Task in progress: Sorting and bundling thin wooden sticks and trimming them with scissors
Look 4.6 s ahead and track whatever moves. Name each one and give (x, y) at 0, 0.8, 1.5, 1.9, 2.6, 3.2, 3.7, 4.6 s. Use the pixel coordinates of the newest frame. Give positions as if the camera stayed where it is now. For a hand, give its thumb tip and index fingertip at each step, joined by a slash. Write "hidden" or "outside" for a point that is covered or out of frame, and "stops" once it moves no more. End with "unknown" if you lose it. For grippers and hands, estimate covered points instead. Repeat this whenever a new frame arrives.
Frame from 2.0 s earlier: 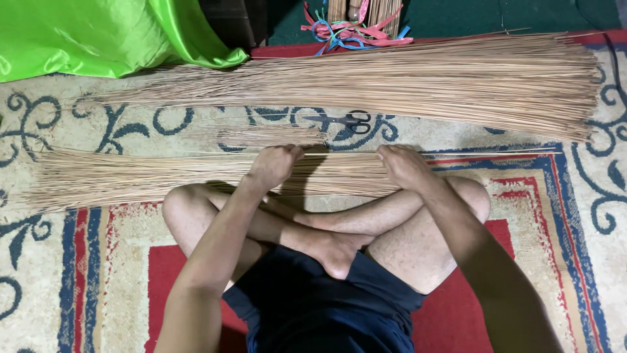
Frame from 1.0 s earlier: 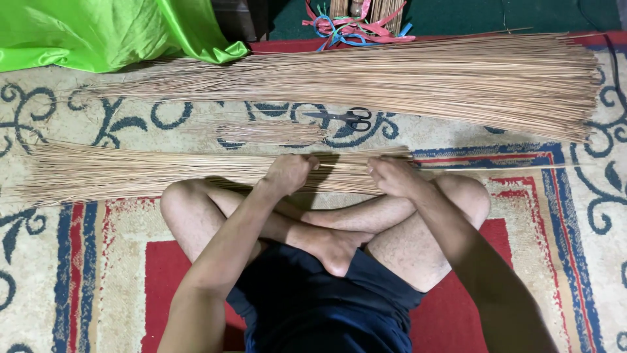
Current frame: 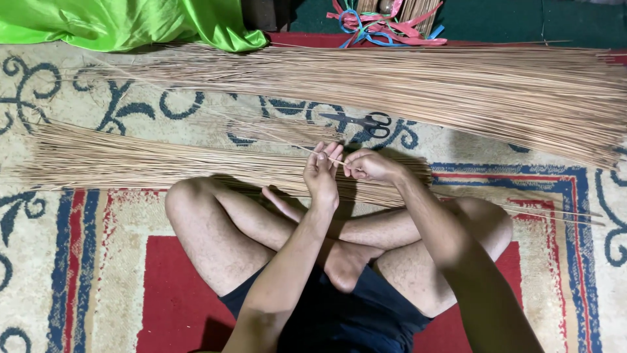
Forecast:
black-handled scissors: (362, 122) (364, 129) (358, 137) (339, 134) (336, 130) (334, 130) (330, 129) (366, 124)
few long thin wooden sticks: (343, 164) (336, 161) (332, 163) (330, 161) (334, 159) (333, 160) (332, 163) (409, 194)
left hand: (321, 155)/(322, 143) (324, 157)/(322, 146) (326, 160)/(314, 157) (326, 158)/(316, 155) (329, 155)/(319, 150) (328, 156)/(318, 151) (328, 160)/(318, 155) (318, 163)/(317, 157)
right hand: (348, 166)/(347, 175) (379, 141)/(382, 133) (363, 150)/(372, 141) (352, 146)/(366, 136) (344, 138)/(357, 129) (344, 139)/(359, 129) (342, 146)/(355, 132) (386, 136)/(386, 126)

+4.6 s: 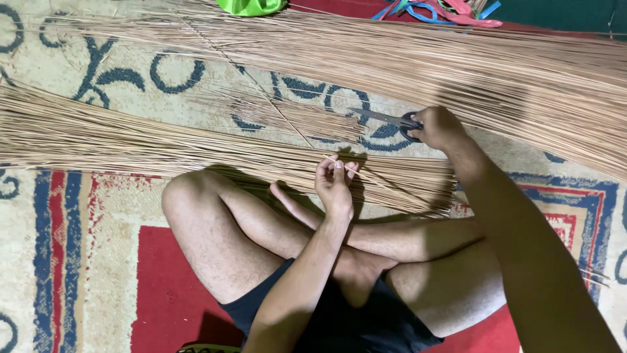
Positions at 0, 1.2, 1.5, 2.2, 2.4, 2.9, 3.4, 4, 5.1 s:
few long thin wooden sticks: (436, 211) (451, 187) (392, 176) (367, 180) (322, 165) hidden hidden hidden hidden
thin wooden stick tip: (257, 86) (257, 86) (257, 86) (257, 86) (257, 86) (257, 86) (257, 86) (257, 86) (268, 108)
left hand: (337, 164)/(335, 156) (351, 182)/(366, 161) (322, 180)/(327, 173) (337, 186)/(347, 179) (299, 171)/(305, 166) (289, 172)/(291, 167) (292, 169)/(288, 164) (292, 170)/(288, 164) (291, 168)/(290, 157)
right hand: (413, 135)/(414, 123) (386, 183)/(378, 179) (408, 189)/(401, 185) (386, 189)/(383, 188) (408, 184)/(407, 183) (405, 186)/(404, 183) (405, 186)/(404, 179) (401, 186)/(401, 180) (316, 144)/(319, 144)

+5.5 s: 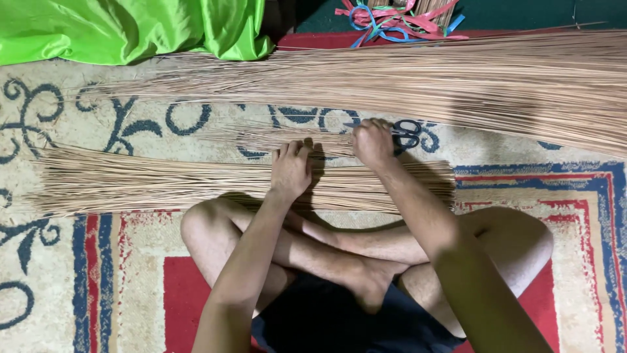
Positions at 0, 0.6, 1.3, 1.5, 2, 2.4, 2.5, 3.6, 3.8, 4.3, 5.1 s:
few long thin wooden sticks: hidden hidden (389, 153) (374, 158) (352, 167) (316, 167) (317, 169) (301, 165) (294, 164) (273, 156) (250, 157)
left hand: (310, 163)/(307, 155) (322, 143)/(320, 140) (317, 158)/(316, 158) (307, 163)/(304, 161) (330, 173)/(331, 170) (308, 174)/(305, 166) (322, 179)/(319, 170) (354, 172)/(356, 171) (353, 174)/(353, 173) (351, 171)/(350, 170) (350, 160)/(351, 156)
right hand: (353, 140)/(355, 137) (369, 115)/(372, 108) (400, 158)/(398, 156) (412, 164)/(409, 161) (386, 174)/(384, 172) (411, 173)/(409, 170) (402, 176)/(399, 173) (430, 178)/(426, 178) (432, 181)/(429, 178) (442, 184)/(434, 178) (447, 171)/(449, 160)

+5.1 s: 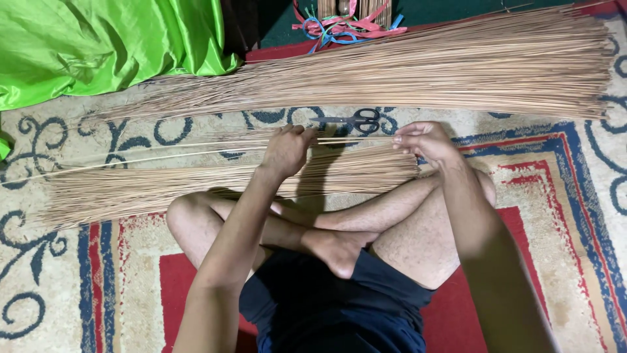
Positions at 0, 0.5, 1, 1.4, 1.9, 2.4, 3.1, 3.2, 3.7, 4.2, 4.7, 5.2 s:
few long thin wooden sticks: (220, 148) (218, 171) (220, 173) (222, 175) (245, 171) (276, 154) (307, 158) (311, 157) (340, 155) (343, 161) (358, 158) (370, 157)
left hand: (310, 142)/(311, 140) (306, 153)/(305, 160) (310, 153)/(307, 161) (309, 154)/(310, 161) (320, 161)/(322, 164) (290, 160)/(292, 161) (310, 164)/(312, 165) (316, 162)/(320, 163) (284, 168)/(288, 168) (307, 169)/(313, 169) (292, 169)/(294, 167) (286, 167)/(289, 166)
right hand: (396, 141)/(397, 132) (390, 133)/(410, 121) (394, 133)/(414, 121) (396, 134)/(416, 123) (345, 163)/(341, 154) (382, 157)/(379, 157) (351, 162)/(345, 153) (342, 164)/(337, 157) (385, 159)/(383, 154) (345, 168)/(342, 166) (390, 165)/(387, 163) (421, 164)/(418, 157)

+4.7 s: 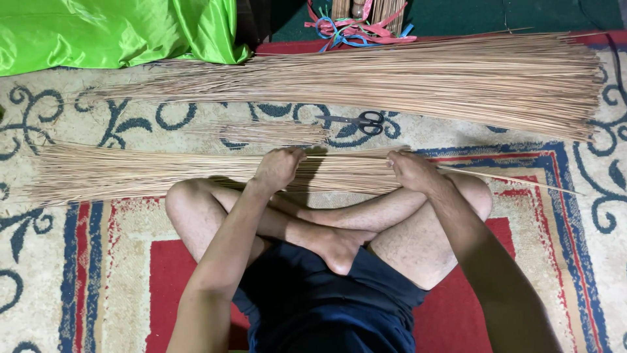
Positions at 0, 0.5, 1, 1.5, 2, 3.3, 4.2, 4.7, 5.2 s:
black-handled scissors: (356, 121) (356, 121) (356, 121) (356, 121) (349, 119) (298, 116) (283, 119) (284, 119) (296, 116)
few long thin wooden sticks: (362, 159) (374, 159) (379, 163) (368, 157) (384, 167) (346, 173) (341, 171) (343, 174) (356, 172)
left hand: (297, 164)/(299, 162) (291, 162)/(293, 160) (288, 164)/(291, 165) (280, 155)/(269, 147) (272, 153)/(275, 145) (283, 146)/(277, 142) (287, 145)/(281, 139) (288, 146)/(282, 140) (285, 150)/(279, 145)
right hand: (393, 167)/(390, 166) (420, 170)/(418, 164) (322, 164)/(316, 156) (301, 151)/(300, 157) (351, 128)/(355, 126) (305, 128)/(323, 121) (294, 117)/(304, 119) (295, 118)/(309, 116) (310, 124)/(325, 116)

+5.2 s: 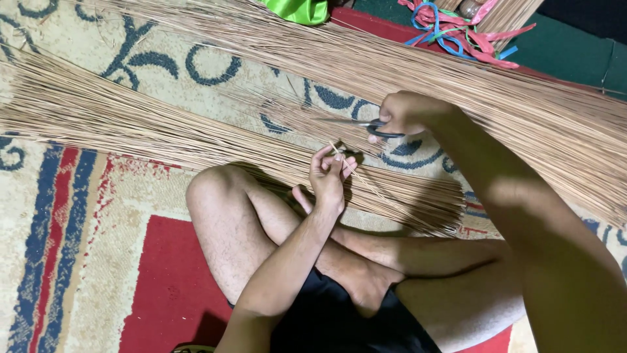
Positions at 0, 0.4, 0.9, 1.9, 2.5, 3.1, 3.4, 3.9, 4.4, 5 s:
black-handled scissors: (364, 124) (404, 133) (400, 138) stops
few long thin wooden sticks: (411, 211) (438, 221) (474, 221) (421, 189) (373, 180) hidden hidden hidden hidden hidden
left hand: (337, 156)/(330, 147) (338, 157)/(339, 150) (315, 146)/(316, 141) (317, 164)/(319, 157) (364, 185)/(363, 182) (311, 174)/(314, 165) (308, 169)/(308, 165) (307, 170)/(307, 167) (310, 172)/(309, 164) (407, 222)/(422, 203)
right hand: (379, 141)/(399, 137) (414, 149)/(418, 137) (402, 194)/(398, 195) (437, 205)/(434, 204) (406, 200)/(401, 197) (421, 201)/(417, 200) (414, 198)/(413, 195) (411, 197)/(409, 194) (415, 200)/(415, 192) (466, 203)/(466, 200)

